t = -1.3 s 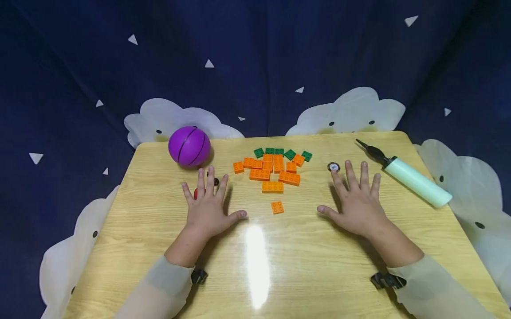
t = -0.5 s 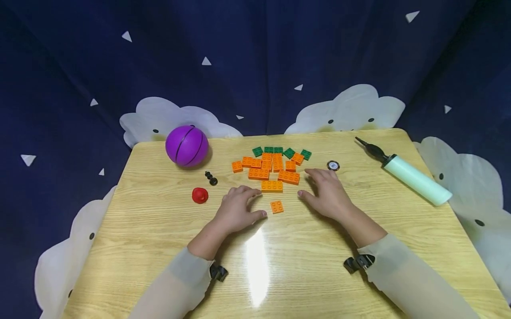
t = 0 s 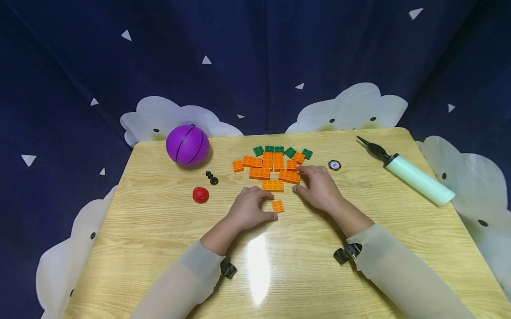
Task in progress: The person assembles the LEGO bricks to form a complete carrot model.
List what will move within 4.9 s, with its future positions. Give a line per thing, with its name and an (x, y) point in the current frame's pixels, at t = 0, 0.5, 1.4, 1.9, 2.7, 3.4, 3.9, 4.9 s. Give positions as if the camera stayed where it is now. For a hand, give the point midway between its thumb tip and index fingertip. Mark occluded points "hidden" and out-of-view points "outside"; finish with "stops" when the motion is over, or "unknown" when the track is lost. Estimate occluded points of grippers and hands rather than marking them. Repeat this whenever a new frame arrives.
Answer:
long orange brick: (289, 176) (290, 177) (293, 182) (287, 193) (280, 204) stops
right hand: (298, 177) (297, 178) (301, 183) (295, 192) (288, 203) (287, 204) (287, 204) (279, 184)

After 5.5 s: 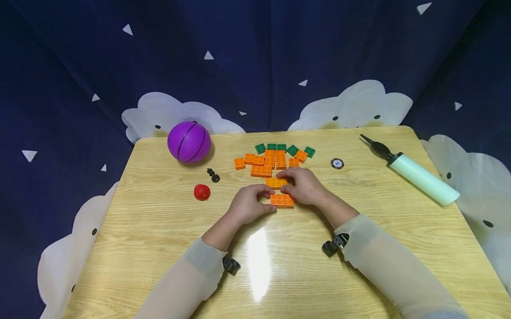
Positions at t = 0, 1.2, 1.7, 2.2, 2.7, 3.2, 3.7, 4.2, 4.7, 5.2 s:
long yellow-orange brick: (276, 183) (289, 186) (292, 193) (294, 197) stops
left hand: (277, 201) (278, 201) (278, 201) (278, 201) (278, 201) (278, 201) (273, 198) (263, 183) (262, 175) (262, 173)
right hand: (281, 182) (292, 186) (296, 193) (297, 196) stops

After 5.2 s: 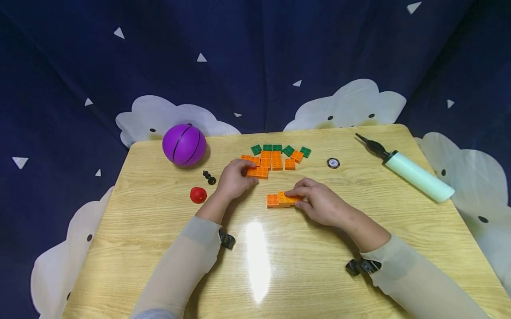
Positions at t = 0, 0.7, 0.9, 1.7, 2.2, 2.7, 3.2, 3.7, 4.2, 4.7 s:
long orange brick: (257, 172) (258, 177) (258, 179) (258, 185) (261, 189) (265, 195) stops
left hand: (258, 174) (259, 178) (258, 180) (258, 185) (260, 189) (265, 194) (266, 197) stops

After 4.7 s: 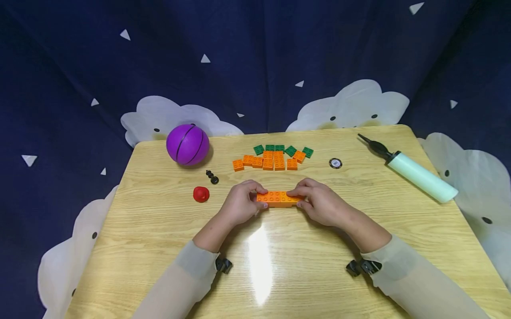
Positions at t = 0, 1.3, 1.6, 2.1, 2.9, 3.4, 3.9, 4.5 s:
small square orange brick: (292, 164) (292, 164) (292, 164) (292, 164) (293, 168) (294, 173) (295, 178) (297, 180)
right hand: (294, 199) (296, 183) (296, 175) (295, 168) (294, 168) (295, 174) (296, 176) (298, 179)

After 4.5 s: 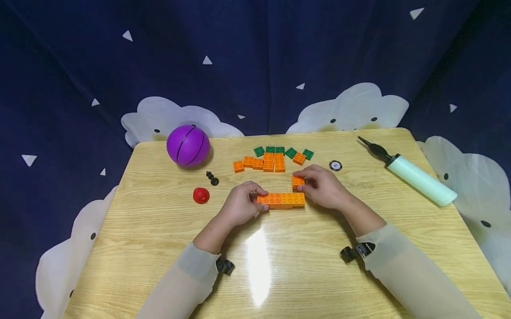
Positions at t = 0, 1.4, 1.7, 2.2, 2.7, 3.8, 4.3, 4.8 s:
small square orange brick: (298, 182) (299, 194) stops
right hand: (298, 180) (299, 196) (299, 196) (298, 197) (299, 197) (303, 173) (304, 165) (301, 160)

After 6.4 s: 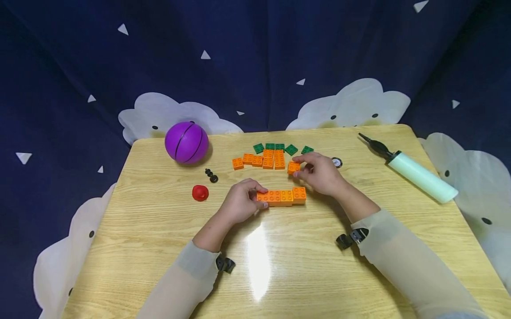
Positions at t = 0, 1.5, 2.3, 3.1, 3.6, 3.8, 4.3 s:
small square orange brick: (294, 167) (286, 191) stops
left hand: (269, 199) (270, 199) (270, 199) (270, 198) (267, 198) (262, 197) (248, 182)
right hand: (296, 166) (288, 191) (288, 195) (291, 194) (301, 196) stops

